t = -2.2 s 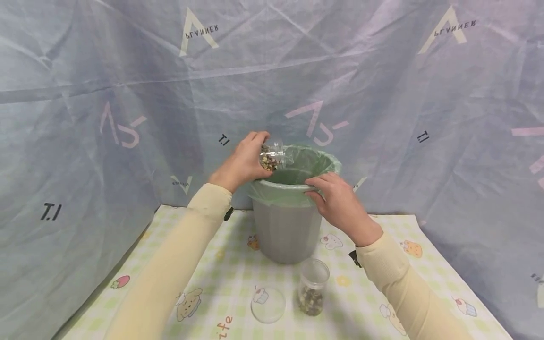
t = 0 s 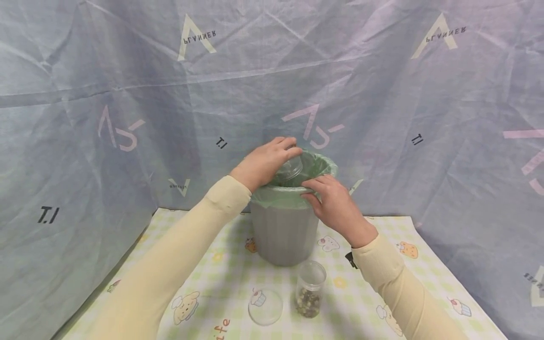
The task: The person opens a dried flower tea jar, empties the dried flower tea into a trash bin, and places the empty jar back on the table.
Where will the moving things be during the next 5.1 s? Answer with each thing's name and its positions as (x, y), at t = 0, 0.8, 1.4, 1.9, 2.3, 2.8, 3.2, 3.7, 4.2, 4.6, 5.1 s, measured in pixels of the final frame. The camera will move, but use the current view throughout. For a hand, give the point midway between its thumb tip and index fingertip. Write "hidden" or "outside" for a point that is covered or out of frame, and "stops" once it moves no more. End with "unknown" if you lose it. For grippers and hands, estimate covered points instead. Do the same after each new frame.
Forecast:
short wide clear plastic jar: (288, 165) (295, 163) (289, 154) (273, 153) (268, 159) (252, 167) (237, 182) (222, 208) (221, 232) (223, 261) (224, 285)
left hand: (291, 157) (300, 161) (284, 151) (264, 150) (262, 160) (253, 170) (242, 184) (228, 211) (228, 234) (228, 262) (228, 287)

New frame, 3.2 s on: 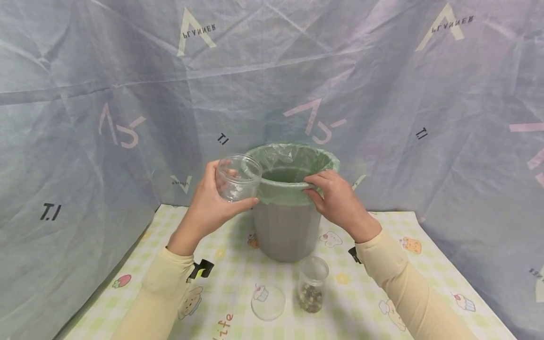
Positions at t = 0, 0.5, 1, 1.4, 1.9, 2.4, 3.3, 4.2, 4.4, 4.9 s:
short wide clear plastic jar: (238, 179) (223, 205) (222, 229) (225, 257) (226, 281) (229, 287) stops
left hand: (243, 180) (230, 208) (230, 231) (230, 258) (230, 282) (232, 288) (230, 292) (230, 288) (230, 288) (231, 267)
right hand: (305, 188) (305, 188) (305, 188) (305, 188) (306, 188) (305, 189) (309, 185) (329, 194) (336, 196) (345, 203)

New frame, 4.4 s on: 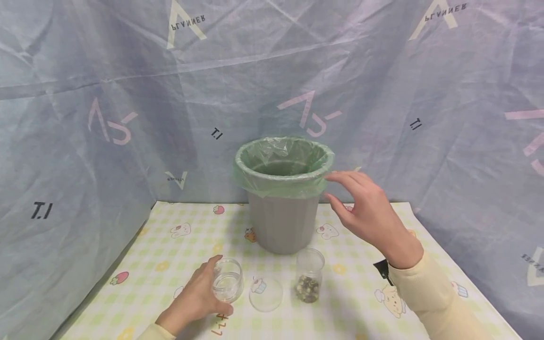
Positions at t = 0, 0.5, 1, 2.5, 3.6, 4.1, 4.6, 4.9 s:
left hand: (227, 281) (228, 262) (253, 252) (311, 277) (316, 281) stops
right hand: (329, 189) (338, 195) (348, 201) (350, 220) (338, 231) stops

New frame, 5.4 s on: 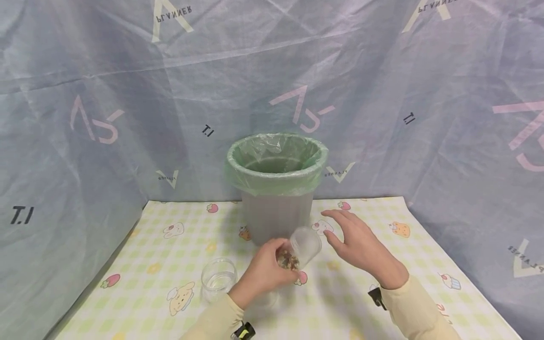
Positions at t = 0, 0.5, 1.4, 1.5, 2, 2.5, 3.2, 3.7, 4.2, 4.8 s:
tall clear jar of dried flower buds: (298, 251) (288, 242) (280, 237) (280, 237) (280, 238) (282, 239) (280, 240) (277, 241) stops
left hand: (300, 262) (281, 249) (270, 239) (269, 239) (270, 240) (270, 243) (267, 246) (264, 247) stops
right hand: (325, 223) (321, 223) (304, 223) (302, 225) (298, 228) (298, 230) (296, 230) (293, 233) (291, 242) (293, 248)

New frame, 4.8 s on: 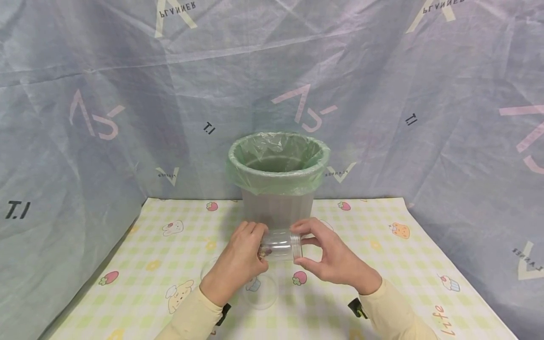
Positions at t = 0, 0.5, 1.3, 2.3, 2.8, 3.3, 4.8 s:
right hand: (294, 248) (295, 248) (299, 238) (298, 238) (297, 240) (297, 243) (298, 233)

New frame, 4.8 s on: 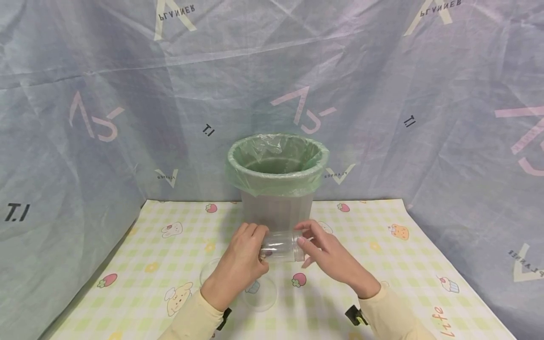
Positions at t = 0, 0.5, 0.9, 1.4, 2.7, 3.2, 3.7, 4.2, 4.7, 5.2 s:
right hand: (297, 235) (297, 239) (297, 238) (297, 237) (296, 245) (298, 246) (296, 243) (300, 233) stops

